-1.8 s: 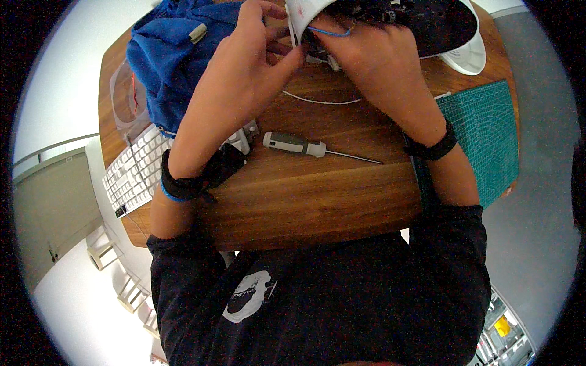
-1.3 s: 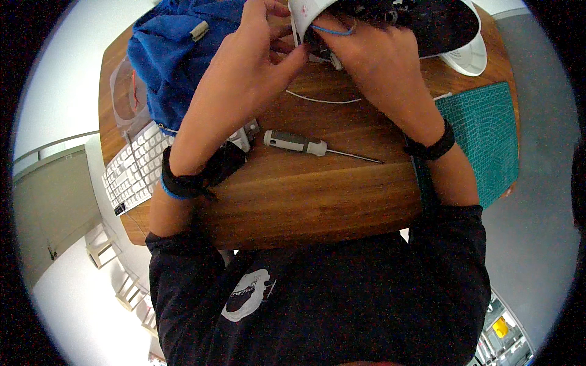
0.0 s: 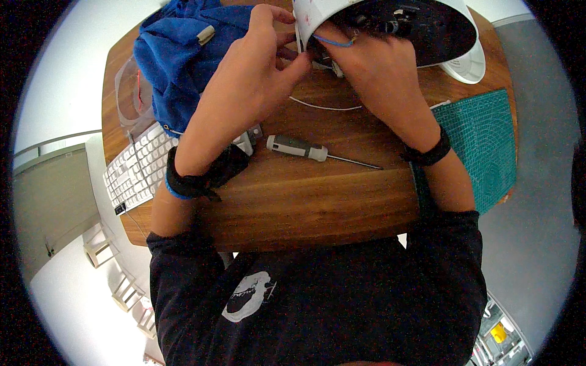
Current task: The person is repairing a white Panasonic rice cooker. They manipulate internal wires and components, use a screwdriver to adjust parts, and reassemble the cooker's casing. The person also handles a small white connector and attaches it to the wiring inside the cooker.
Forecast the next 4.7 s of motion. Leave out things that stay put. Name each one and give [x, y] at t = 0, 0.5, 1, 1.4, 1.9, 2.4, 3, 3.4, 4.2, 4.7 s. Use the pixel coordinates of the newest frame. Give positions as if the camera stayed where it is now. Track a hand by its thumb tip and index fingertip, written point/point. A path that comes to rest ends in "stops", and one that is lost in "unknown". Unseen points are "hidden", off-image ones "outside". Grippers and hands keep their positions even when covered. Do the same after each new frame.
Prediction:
left hand: [305, 57]/[293, 20] [312, 55]/[293, 22] [305, 56]/[300, 40] [310, 55]/[293, 22] [310, 56]/[297, 22] [310, 57]/[296, 24] [311, 57]/[295, 21] [309, 58]/[297, 23] [313, 53]/[295, 19] [311, 53]/[299, 15]

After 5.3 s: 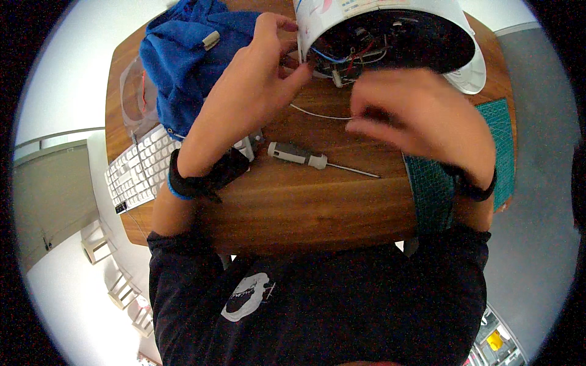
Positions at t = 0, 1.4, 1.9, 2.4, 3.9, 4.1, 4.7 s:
white rice cooker body: [386, 32] [375, 26] [369, 24] [367, 23] [373, 30] [372, 29] [374, 11]
screwdriver with gray and white handle: [318, 161] [393, 135] [408, 90] [413, 70] [394, 56] [390, 55] [402, 42]
left hand: [306, 64]/[295, 30] [290, 60]/[284, 29] [293, 57]/[290, 25] [307, 48]/[298, 23] [314, 64]/[323, 30] [309, 51]/[322, 33] [278, 30]/outside
right hand: [361, 127]/[359, 110] [385, 148]/[364, 115] [427, 121]/[426, 100] [437, 99]/[434, 77] [419, 75]/[407, 49] [417, 78]/[401, 53] [432, 68]/[414, 34]

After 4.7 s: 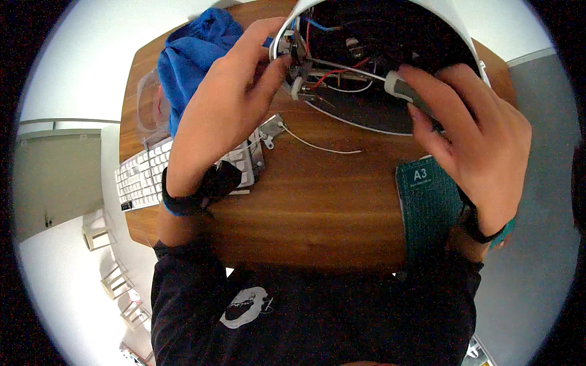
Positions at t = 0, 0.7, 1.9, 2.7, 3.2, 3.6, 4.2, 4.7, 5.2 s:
white rice cooker body: [375, 48] [373, 47] [368, 56] [371, 62] [373, 63] [375, 66] [375, 70] [375, 70] [370, 68]
screwdriver with gray and white handle: [396, 84] [397, 91] [391, 80] [388, 88] [386, 92] [388, 95] [390, 98] [390, 97] [385, 98]
left hand: [282, 64]/[287, 31] [288, 53]/[289, 21] [286, 72]/[293, 28] [304, 73]/[303, 20] [303, 75]/[300, 23] [307, 86]/[306, 21] [321, 86]/[319, 18] [321, 90]/[327, 15] [295, 97]/[306, 54]
right hand: [427, 109]/[409, 76] [423, 120]/[412, 85] [421, 103]/[399, 72] [415, 112]/[389, 90] [406, 112]/[388, 101] [416, 125]/[394, 102] [417, 122]/[397, 98] [416, 120]/[401, 96] [412, 113]/[400, 90]

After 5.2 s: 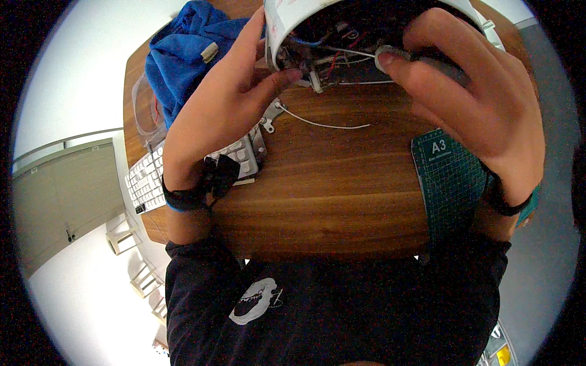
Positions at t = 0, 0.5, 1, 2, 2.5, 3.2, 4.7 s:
white rice cooker body: [366, 30] [359, 29] [354, 31] [351, 29] [356, 28] stops
screwdriver with gray and white handle: [385, 59] [377, 49] [372, 42] [369, 49] [372, 51] [374, 51] [370, 54]
left hand: [286, 74]/[291, 25] [285, 75]/[293, 45] [277, 70]/[285, 42] [269, 65]/[279, 45] [280, 67]/[295, 46] [277, 65]/[290, 41] [276, 65]/[290, 50]
right hand: [421, 75]/[400, 47] [429, 68]/[411, 51] [416, 43]/[396, 26] [409, 55]/[390, 34] [390, 51]/[387, 35] [383, 49]/[396, 32] [402, 69]/[400, 57]

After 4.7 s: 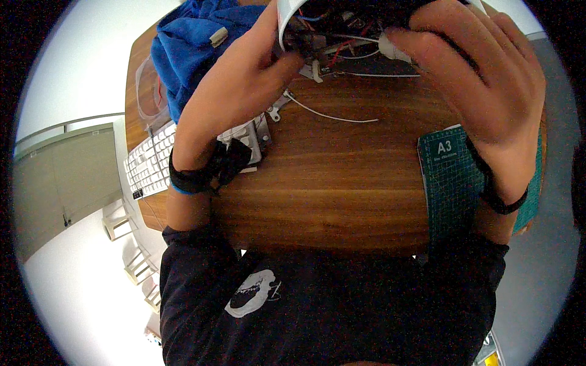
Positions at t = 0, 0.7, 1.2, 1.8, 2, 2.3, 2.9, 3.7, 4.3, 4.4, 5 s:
white rice cooker body: [374, 23] [381, 22] [379, 20] [378, 19] [378, 18] [383, 19] [387, 19] [385, 18] [386, 20] stops
screwdriver with gray and white handle: [389, 46] [393, 49] [390, 43] [385, 44] [379, 38] [382, 37] [387, 39] [385, 38] [385, 42] [388, 42] [394, 48]
left hand: [287, 52]/[303, 37] [303, 55]/[319, 18] [288, 52]/[303, 32] [287, 50]/[300, 36] [286, 51]/[299, 30] [313, 46]/outside [312, 50]/outside [318, 51]/outside [302, 67]/outside [302, 65]/outside [309, 60]/outside
right hand: [420, 65]/[421, 52] [422, 63]/[417, 48] [425, 56]/[421, 40] [412, 61]/[400, 37] [423, 62]/[390, 34] [449, 65]/[404, 30] [450, 61]/[414, 22] [441, 60]/[413, 29] [436, 60]/[414, 31] [435, 61]/[418, 30] [427, 68]/[437, 28]

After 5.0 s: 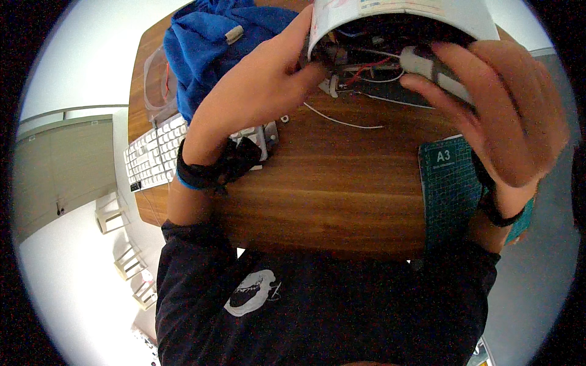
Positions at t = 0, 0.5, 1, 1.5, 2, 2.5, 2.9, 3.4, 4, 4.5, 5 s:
white rice cooker body: [401, 35] [409, 35] [394, 25] [365, 6] outside [419, 8] [420, 8] [373, 1] [380, 5] [392, 10] [399, 17]
screwdriver with gray and white handle: [413, 60] [444, 145] [402, 127] [381, 128] [377, 145] stops
left hand: [324, 65]/outside [317, 48]/[321, 16] [289, 16]/outside outside outside outside unknown
right hand: [435, 81]/[448, 46] [459, 166]/[479, 127] [426, 142]/[426, 121] [398, 131]/[406, 117] [448, 93]/[446, 49] unknown

